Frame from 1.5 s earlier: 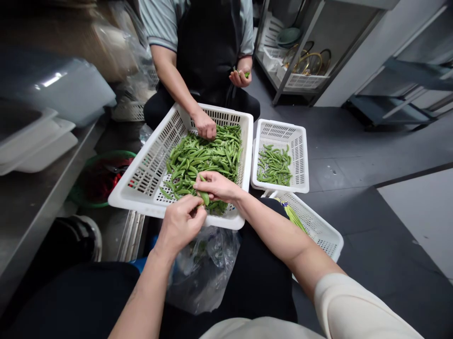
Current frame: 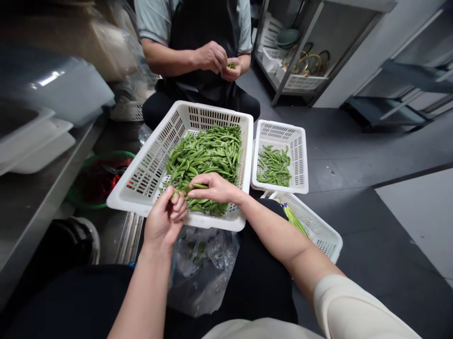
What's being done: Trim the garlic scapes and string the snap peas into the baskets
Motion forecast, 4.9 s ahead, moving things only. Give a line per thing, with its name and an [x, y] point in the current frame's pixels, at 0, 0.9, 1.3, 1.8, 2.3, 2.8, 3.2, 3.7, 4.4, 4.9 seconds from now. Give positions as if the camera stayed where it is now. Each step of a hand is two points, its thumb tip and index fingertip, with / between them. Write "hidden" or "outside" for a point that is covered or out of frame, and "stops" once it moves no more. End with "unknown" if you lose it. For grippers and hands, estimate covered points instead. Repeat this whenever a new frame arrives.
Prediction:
handful of green snap peas: [199, 186] [207, 177] [210, 173] [201, 189] [208, 168] [202, 202] [233, 162] [221, 174] [204, 193] [224, 161]
left hand: [178, 183]/[173, 203] [180, 200]/[180, 196] [185, 196]/[184, 201] [191, 196]/[190, 201] [185, 198]/[187, 207] [195, 202]/[191, 213] [207, 235]/[202, 249] [199, 256]/[197, 264] [194, 202]/[196, 210] [192, 206]/[192, 216]
right hand: [183, 198]/[193, 197] [209, 174]/[204, 170] [200, 184]/[205, 179] [193, 198]/[199, 192] [196, 174]/[204, 173] [190, 214]/[203, 209] [222, 154]/[220, 155] [216, 177]/[215, 172] [203, 196]/[205, 196] [207, 166]/[217, 164]

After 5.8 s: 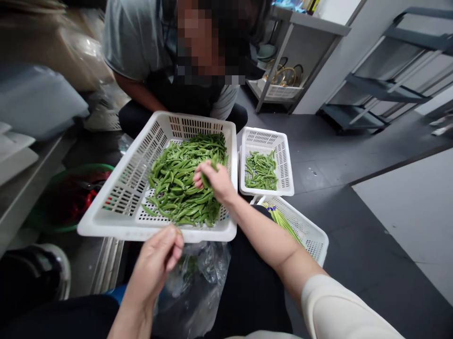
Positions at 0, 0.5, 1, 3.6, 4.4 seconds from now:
handful of green snap peas: [207, 176] [201, 184] [193, 195] [202, 180] [190, 211]
left hand: [182, 229]/[182, 248] [182, 275]/[185, 273] [178, 209]/[180, 203] [193, 243]/[183, 255] [171, 205]/[171, 220]
right hand: [194, 170]/[193, 174] [195, 192]/[193, 189] [181, 211]/[183, 213] [182, 185]/[180, 189] unknown

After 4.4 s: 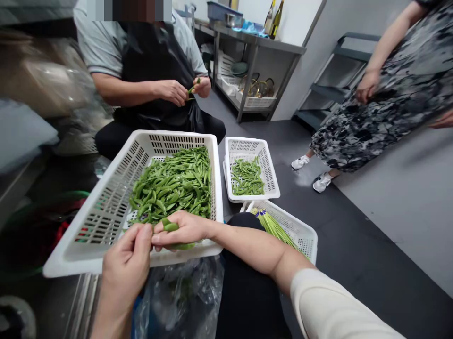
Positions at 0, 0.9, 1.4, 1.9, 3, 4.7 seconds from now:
handful of green snap peas: [173, 230] [227, 162] hidden hidden [167, 245] [170, 257]

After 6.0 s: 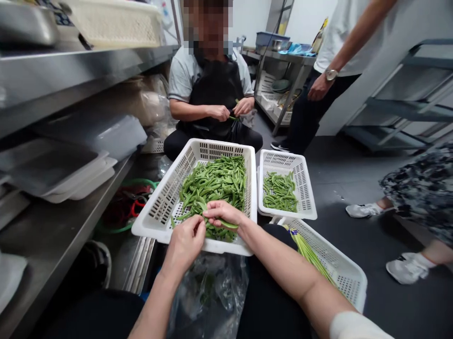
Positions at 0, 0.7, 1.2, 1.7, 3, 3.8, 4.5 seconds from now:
handful of green snap peas: [222, 222] [230, 221] [224, 230] [234, 213] [224, 229] [216, 219] [210, 211]
left hand: [203, 222]/[206, 229] [203, 220]/[207, 227] [208, 219]/[200, 234] [207, 234]/[200, 256] [194, 222]/[191, 239] [212, 292]/[217, 293] [200, 214]/[197, 229]
right hand: [200, 215]/[210, 212] [211, 220]/[216, 217] [208, 234]/[213, 235] [213, 194]/[214, 200] [203, 224]/[203, 218] [197, 202]/[198, 201] [208, 219]/[212, 213]

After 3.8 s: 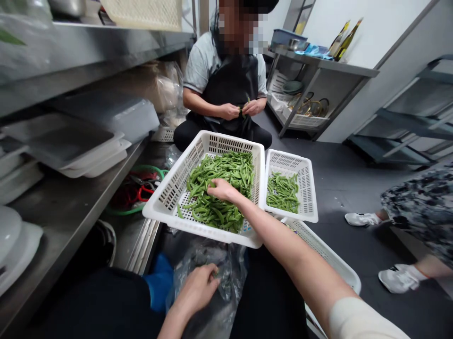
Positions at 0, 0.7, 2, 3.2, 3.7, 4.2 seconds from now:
handful of green snap peas: [228, 208] [222, 200] [249, 200] [234, 257] [239, 198] hidden
left hand: [216, 278]/[220, 279] [214, 201]/[210, 216] [222, 244]/[216, 253] [219, 229]/[211, 250] [220, 268]/[220, 280] [196, 276]/[200, 284]
right hand: [207, 191]/[209, 190] [219, 208]/[223, 203] [233, 185]/[236, 189] [215, 249]/[224, 253] [224, 181]/[223, 183] [176, 203]/[179, 207]

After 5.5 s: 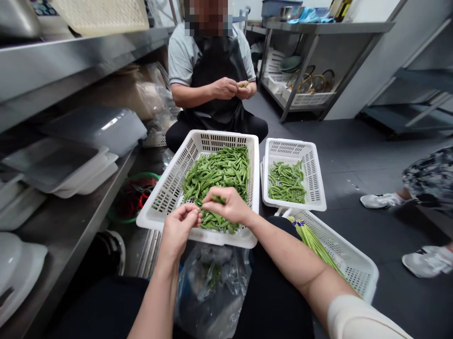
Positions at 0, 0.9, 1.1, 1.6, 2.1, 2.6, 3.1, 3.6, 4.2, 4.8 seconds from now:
handful of green snap peas: [216, 200] [205, 209] [227, 195] [223, 198] [219, 200] [216, 202] [211, 206] [214, 205] [207, 202] [283, 162]
left hand: [199, 211]/[198, 213] [192, 199]/[192, 211] [195, 222]/[195, 234] [201, 278]/[206, 280] [196, 257]/[197, 267] [205, 218]/[206, 224] [204, 220]/[207, 228] [182, 200]/[184, 200] [197, 188]/[197, 200] [208, 258]/[203, 276]
right hand: [204, 202]/[208, 205] [196, 221]/[210, 217] [213, 184]/[219, 190] [214, 217]/[216, 212] [213, 214]/[215, 210] [201, 206]/[215, 207] [200, 209]/[209, 210] [206, 215]/[216, 212] [199, 206]/[207, 205] [276, 160]/[281, 156]

